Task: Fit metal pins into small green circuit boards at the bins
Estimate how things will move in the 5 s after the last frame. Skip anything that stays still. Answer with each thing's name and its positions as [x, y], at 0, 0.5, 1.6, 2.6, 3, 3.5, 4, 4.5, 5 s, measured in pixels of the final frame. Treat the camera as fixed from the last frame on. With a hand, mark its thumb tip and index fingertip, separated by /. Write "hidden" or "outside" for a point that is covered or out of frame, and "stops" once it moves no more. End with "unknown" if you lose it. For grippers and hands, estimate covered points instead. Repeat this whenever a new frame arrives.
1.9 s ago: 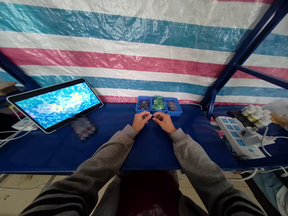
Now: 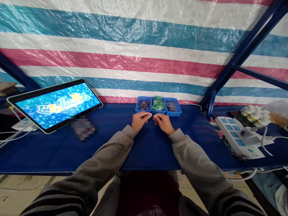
bunch of small clear parts bags: [171, 107] [171, 107] [171, 107] [172, 103] [173, 101] [156, 121] [155, 122] [156, 124] [154, 127]
left hand: [152, 115]/[151, 116] [146, 106]/[148, 103] [150, 120]/[153, 121] [150, 120]/[152, 120] [150, 119]/[152, 120] [146, 114]/[148, 114] [152, 126]/[152, 117] [152, 128]/[152, 124] [152, 129]/[154, 120]
right hand: [154, 115]/[154, 120] [156, 114]/[154, 118] [172, 109]/[166, 106] [170, 108]/[168, 105] [171, 100]/[171, 96] [155, 118]/[157, 114] [156, 120]/[157, 114] [162, 120]/[164, 121] [157, 126]/[154, 119]

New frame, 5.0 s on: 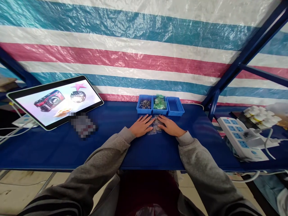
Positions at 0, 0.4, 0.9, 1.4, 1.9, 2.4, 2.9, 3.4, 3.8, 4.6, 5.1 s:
bunch of green parts bags: [159, 103] [159, 103] [159, 103] [159, 103] [159, 104] [157, 105] [158, 104] [158, 98] [159, 96] [154, 120] [155, 122]
left hand: [153, 129]/[156, 119] [149, 127]/[152, 119] [150, 128]/[152, 119] [150, 127]/[152, 118] [143, 118]/[146, 112] [143, 119]/[146, 111] [143, 119]/[146, 111] [142, 120]/[146, 111] [143, 118]/[146, 111] [150, 123]/[151, 114] [149, 123]/[153, 116]
right hand: [158, 126]/[156, 118] [164, 124]/[161, 119] [160, 129]/[162, 123] [163, 113]/[160, 110] [159, 109]/[153, 99] [159, 110]/[153, 101] [158, 110]/[155, 100] [158, 104]/[157, 95] [157, 103]/[157, 92] [156, 126]/[153, 113] [158, 126]/[156, 114]

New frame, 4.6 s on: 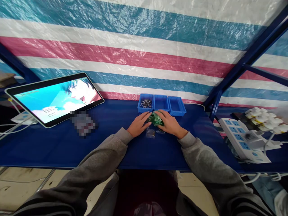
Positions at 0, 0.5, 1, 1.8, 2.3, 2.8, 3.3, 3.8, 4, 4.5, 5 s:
bunch of small clear parts bags: [154, 132] [154, 132] [155, 133] [152, 135] [151, 136] [150, 135] [146, 137] hidden hidden hidden hidden
bunch of green parts bags: [155, 119] [156, 121] [157, 123] [159, 128] [157, 127] [157, 125] [156, 126] [160, 128] [159, 127] [157, 128] [155, 125]
left hand: [151, 123]/[152, 113] [150, 122]/[154, 116] [156, 125]/[157, 118] [157, 127]/[159, 119] [154, 129]/[154, 122] [153, 130]/[153, 120] [150, 128]/[153, 117] [155, 131]/[155, 117] [155, 131]/[155, 117] [154, 133]/[154, 118] [149, 124]/[153, 117]
right hand: [157, 125]/[154, 113] [159, 125]/[157, 113] [161, 123]/[158, 119] [159, 134]/[159, 119] [161, 133]/[161, 120] [162, 131]/[161, 121] [164, 131]/[166, 117] [173, 121]/[173, 111] [170, 121]/[171, 110] [160, 137]/[160, 120] [163, 128]/[162, 118]

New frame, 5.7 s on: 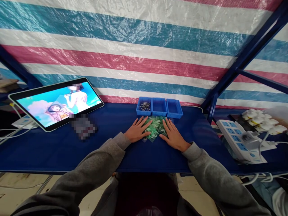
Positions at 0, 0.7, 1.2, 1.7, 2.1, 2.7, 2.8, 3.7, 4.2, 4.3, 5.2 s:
pile of metal pins: [144, 107] [144, 107] [144, 107] [144, 107] [144, 107] [152, 108] [153, 109] [153, 116] [154, 119] [154, 119] hidden
blue plastic bin: [144, 106] [144, 106] [144, 106] [144, 106] [145, 106] [153, 107] [153, 107] [159, 114] stops
right hand: [159, 135]/[162, 119] [162, 132]/[162, 123] [160, 137]/[160, 122] [160, 135]/[161, 120] [161, 133]/[161, 121] [164, 109]/[159, 113] [165, 109]/[162, 113] [170, 122]/[169, 110] [170, 124]/[169, 112] stops

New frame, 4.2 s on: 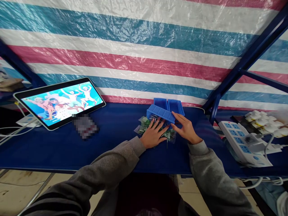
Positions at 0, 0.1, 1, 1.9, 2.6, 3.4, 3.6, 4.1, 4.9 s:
pile of metal pins: [155, 119] [155, 119] hidden hidden hidden hidden hidden hidden [156, 127]
blue plastic bin: [161, 114] [161, 114] [160, 114] [161, 113] [161, 112] [163, 110] [164, 110] [166, 107] [145, 108]
left hand: [167, 140]/[170, 125] [167, 140]/[170, 125] [167, 139]/[169, 125] [167, 138]/[169, 126] [167, 138]/[168, 126] [166, 136]/[169, 123] [166, 135]/[169, 121] [165, 130]/[166, 120] [139, 112]/[141, 113]
right hand: [172, 124]/[171, 112] [172, 124]/[171, 112] [171, 124]/[170, 112] [171, 124]/[171, 112] [172, 123]/[172, 112] [175, 119]/[175, 109] [176, 118]/[177, 108] [178, 114]/[178, 108] [176, 159]/[177, 153]

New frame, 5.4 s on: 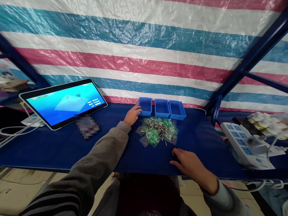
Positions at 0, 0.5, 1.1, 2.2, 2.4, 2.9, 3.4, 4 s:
pile of metal pins: [157, 127] [157, 127] [162, 130] [159, 132] [160, 132] stops
left hand: [139, 112]/[143, 112] [142, 112]/[146, 110] [157, 137]/[162, 126] [153, 140]/[156, 124] [152, 141]/[156, 126] [152, 140]/[156, 125] [152, 135]/[157, 126] [154, 141]/[155, 122]
right hand: [172, 160]/[174, 157] [170, 137]/[169, 139] [165, 143]/[166, 143] [161, 137]/[161, 124] [162, 137]/[162, 126] [162, 138]/[162, 126] [164, 136]/[163, 124] [161, 139]/[162, 124]

